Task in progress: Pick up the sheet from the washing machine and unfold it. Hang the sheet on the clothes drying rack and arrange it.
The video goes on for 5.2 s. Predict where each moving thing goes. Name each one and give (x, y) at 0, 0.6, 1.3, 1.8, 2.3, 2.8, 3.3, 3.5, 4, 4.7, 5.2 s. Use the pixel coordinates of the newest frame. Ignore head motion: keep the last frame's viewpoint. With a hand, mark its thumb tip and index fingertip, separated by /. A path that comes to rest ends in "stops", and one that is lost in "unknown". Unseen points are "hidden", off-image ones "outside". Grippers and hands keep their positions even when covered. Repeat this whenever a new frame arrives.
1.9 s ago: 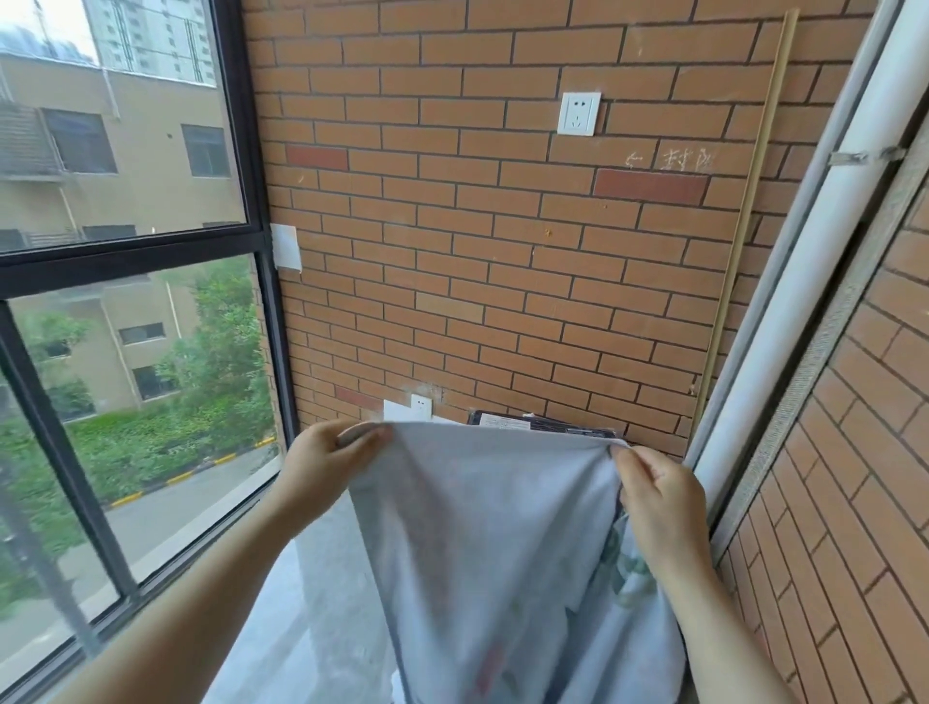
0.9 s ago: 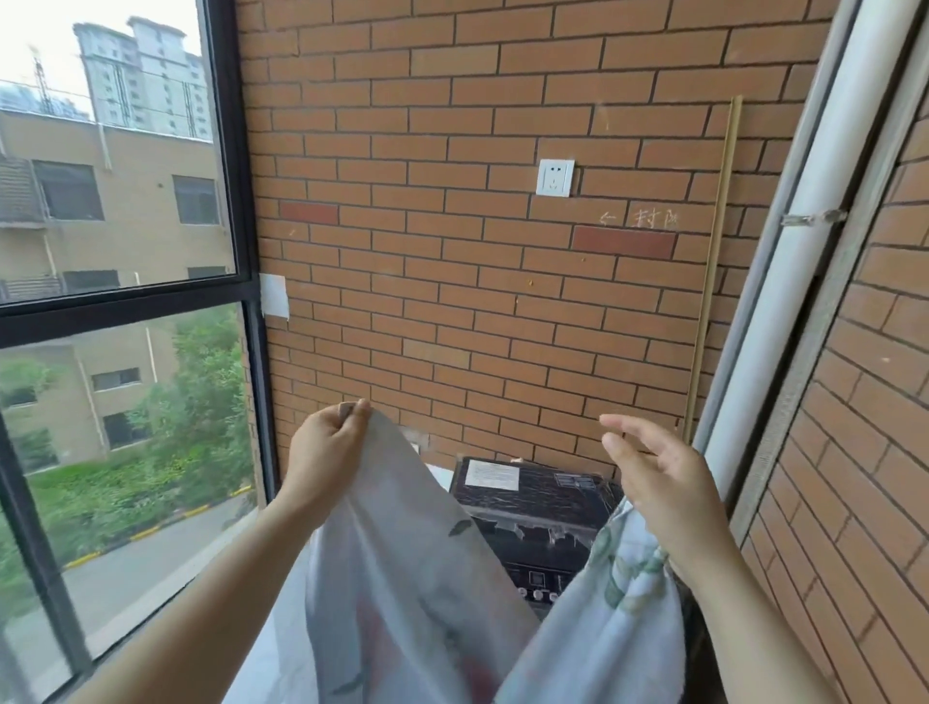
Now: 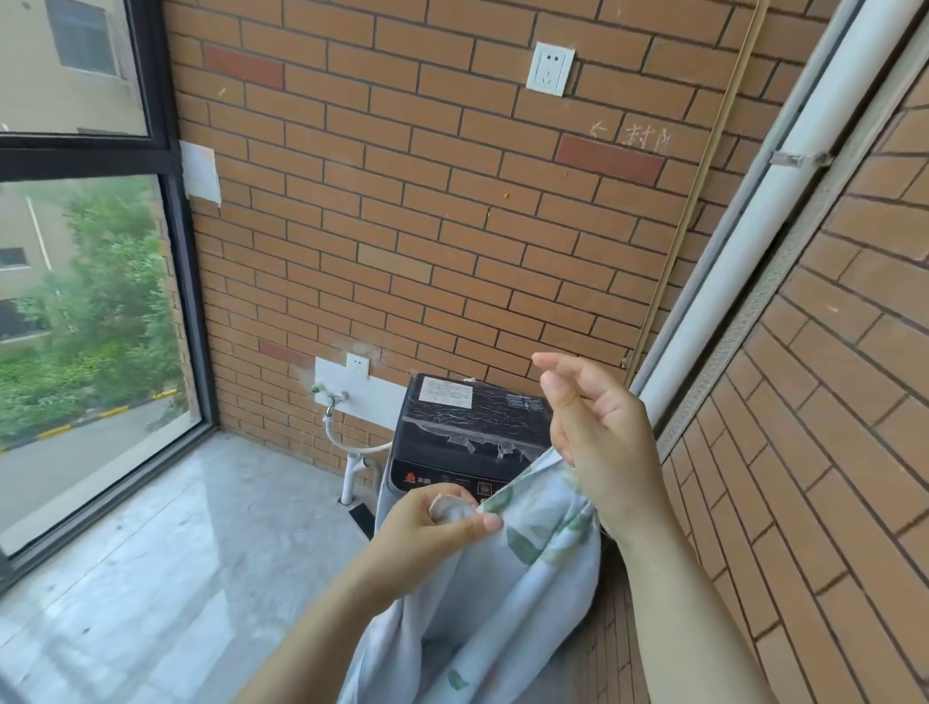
light gray floral bed sheet: (486, 602) (377, 569) (335, 602) (133, 673) hidden hidden hidden hidden hidden hidden hidden
left hand: (509, 517)/(479, 532) (342, 440)/(321, 469) (229, 526)/(199, 543) outside unknown
right hand: (549, 372)/(533, 358) (500, 481)/(504, 396) (465, 424)/(443, 449) (218, 338)/(159, 349) unknown

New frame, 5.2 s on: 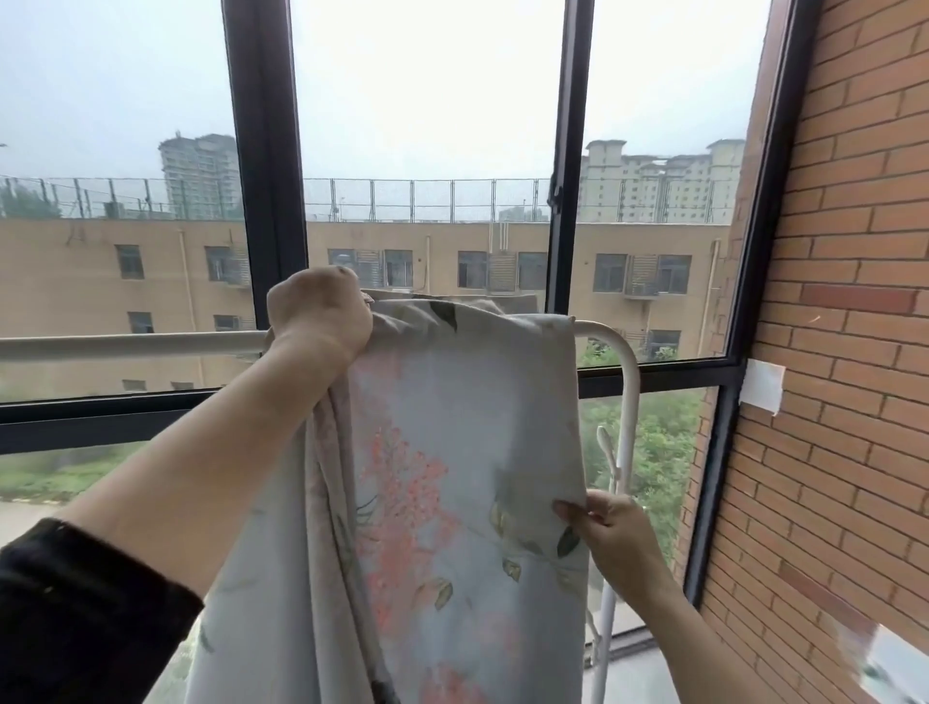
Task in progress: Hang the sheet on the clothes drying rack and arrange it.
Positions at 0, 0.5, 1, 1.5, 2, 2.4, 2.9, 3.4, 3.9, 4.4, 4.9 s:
light gray floral bed sheet: (414, 515) (431, 475) (423, 430) (424, 452) (425, 493) (418, 516) (448, 501) (439, 450) (461, 451) (469, 449) (460, 487)
left hand: (348, 287)/(338, 289) (360, 286)/(340, 301) (456, 321)/(363, 335) (460, 308)/(370, 338) (461, 313)/(364, 336) (453, 316)/(359, 337) (441, 308)/(350, 340) (454, 320)/(358, 340) (499, 311)/(414, 310) (513, 326)/(427, 333) (516, 326)/(424, 331)
right hand: (559, 506)/(555, 531) (540, 268)/(531, 263) (463, 221)/(468, 233) (512, 272)/(534, 308) (558, 426)/(582, 393) (533, 531)/(550, 565) (558, 354)/(564, 380) (489, 238)/(485, 248) (485, 280)/(483, 294) (538, 284)/(551, 290) (532, 475)/(543, 460)

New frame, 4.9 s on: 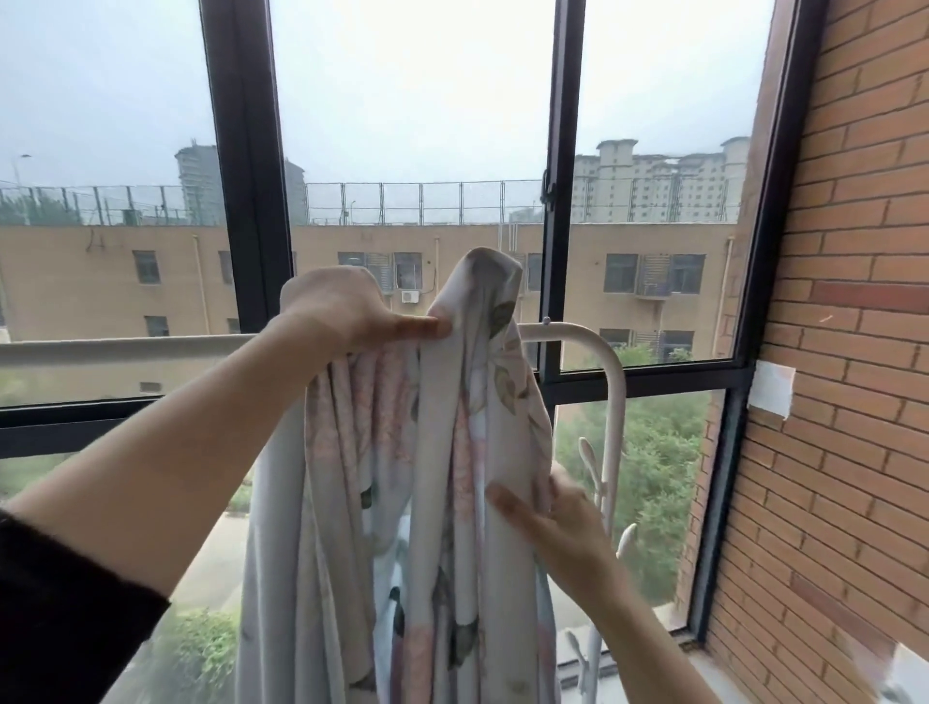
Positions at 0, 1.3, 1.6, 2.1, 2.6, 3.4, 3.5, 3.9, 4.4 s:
light gray floral bed sheet: (406, 508) (392, 465) (382, 477) (397, 486) (428, 488) (431, 489) (430, 486) (379, 468) (370, 474)
left hand: (465, 330)/(369, 335) (408, 310)/(315, 333) (391, 321)/(308, 331) (324, 394)/(253, 344) (398, 471)/(355, 451) (408, 507)/(403, 477) (389, 484)/(378, 464) (262, 245)/(284, 243) (332, 289)/(269, 302)
right hand: (491, 494)/(507, 476) (450, 279)/(438, 285) (448, 277)/(440, 286) (451, 282)/(440, 285) (459, 278)/(457, 286) (456, 281)/(453, 283) (459, 281)/(451, 281) (464, 271)/(454, 278) (516, 275)/(503, 265)

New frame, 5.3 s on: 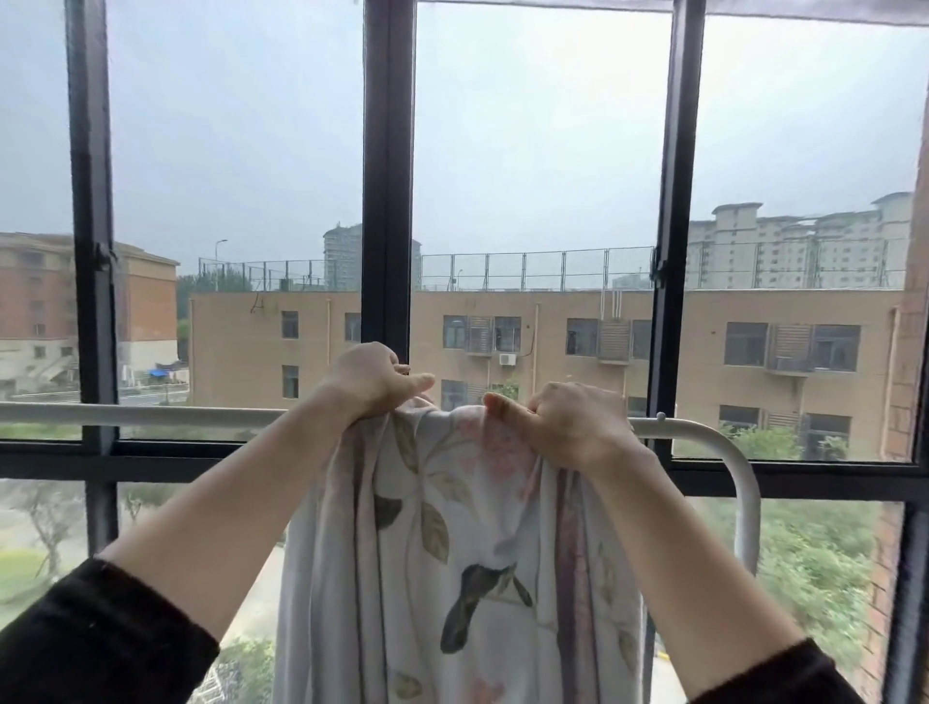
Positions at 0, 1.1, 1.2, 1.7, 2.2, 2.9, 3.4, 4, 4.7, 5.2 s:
light gray floral bed sheet: (464, 559) (470, 594) (469, 591) (440, 570) (439, 567) (436, 570) (452, 585) (393, 558) (409, 550) (344, 560)
left hand: (437, 372)/(402, 389) (381, 566)/(350, 590) (359, 524)/(332, 555) (375, 373)/(331, 374) (368, 366)/(338, 401) (294, 389)/(267, 399) (324, 592)/(308, 583) (173, 318)/(186, 337) (287, 365)/(263, 382) (266, 362)/(257, 386)
right hand: (482, 395)/(546, 445) (488, 393)/(550, 432) (491, 394)/(551, 436) (538, 387)/(561, 431) (415, 395)/(422, 366) (384, 412)/(371, 396) (383, 413)/(369, 397) (398, 405)/(393, 418) (376, 404)/(387, 384) (248, 406)/(277, 401)

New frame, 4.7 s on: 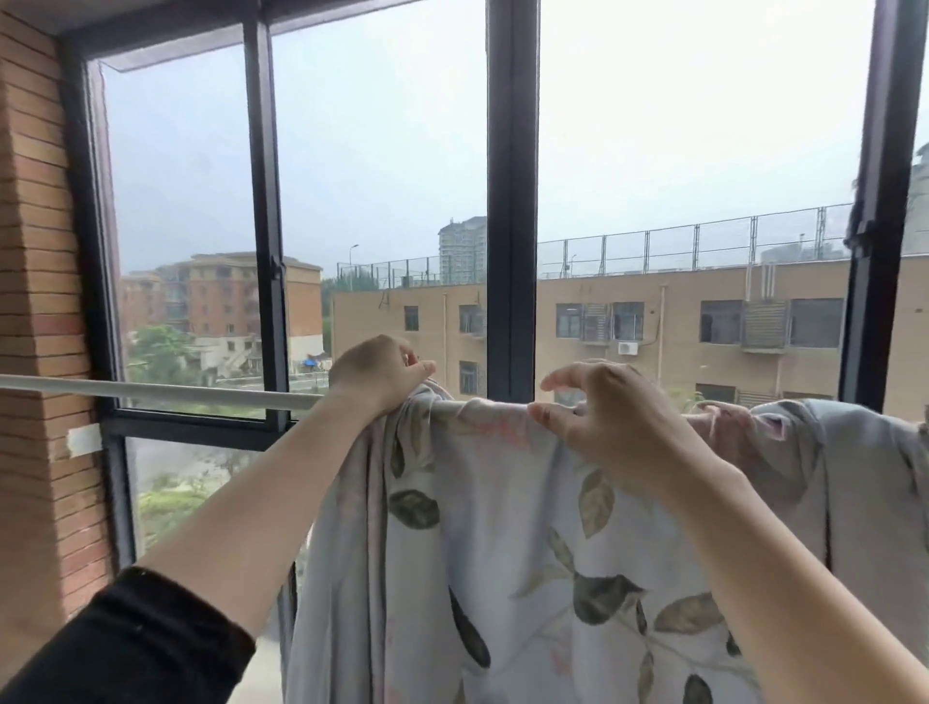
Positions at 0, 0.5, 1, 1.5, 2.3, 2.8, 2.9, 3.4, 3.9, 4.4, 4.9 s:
light gray floral bed sheet: (566, 559) (502, 562) (447, 559) (502, 575) (416, 538) (440, 550) (424, 543) (408, 540) (429, 557) (339, 533) (376, 519)
left hand: (435, 361)/(414, 377) (417, 358)/(410, 381) (327, 388)/(318, 379) (382, 571)/(382, 544) (298, 293)/(289, 317) (337, 347)/(331, 358) (340, 343)/(336, 359) (228, 430)/(241, 424) (308, 578)/(299, 574) (162, 370)/(172, 378) (288, 357)/(267, 346)
right hand: (530, 402)/(538, 381) (408, 402)/(430, 397) (407, 400)/(436, 412) (418, 400)/(445, 409) (417, 395)/(445, 411) (355, 389)/(379, 360) (330, 392)/(354, 360) (334, 399)/(344, 388) (334, 400)/(342, 389) (334, 397)/(349, 396) (407, 369)/(410, 372)

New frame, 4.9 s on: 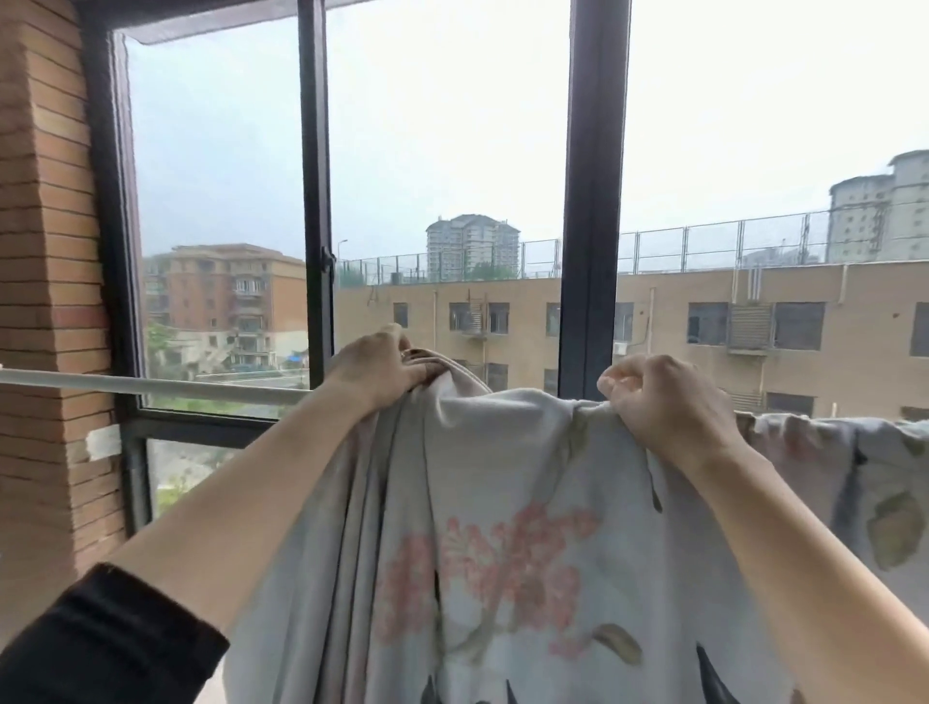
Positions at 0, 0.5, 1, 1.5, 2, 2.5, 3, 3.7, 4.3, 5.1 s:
light gray floral bed sheet: (581, 552) (561, 559) (562, 559) (586, 576) (491, 560) (467, 534) (393, 525) (399, 545) (418, 559) (396, 527)
left hand: (444, 360)/(408, 346) (429, 357)/(396, 363) (386, 445)/(338, 404) (412, 587)/(386, 599) (267, 425)/(282, 450) (385, 361)/(350, 358) (342, 345)/(323, 384) (253, 451)/(253, 418) (271, 515)/(267, 531) (297, 363)/(280, 349)
right hand: (606, 376)/(601, 379) (456, 408)/(452, 370) (457, 405)/(453, 393) (463, 406)/(456, 390) (470, 402)/(462, 393) (535, 386)/(516, 389) (342, 389)/(356, 384) (358, 389)/(362, 389) (362, 388)/(366, 388) (411, 372)/(430, 401)

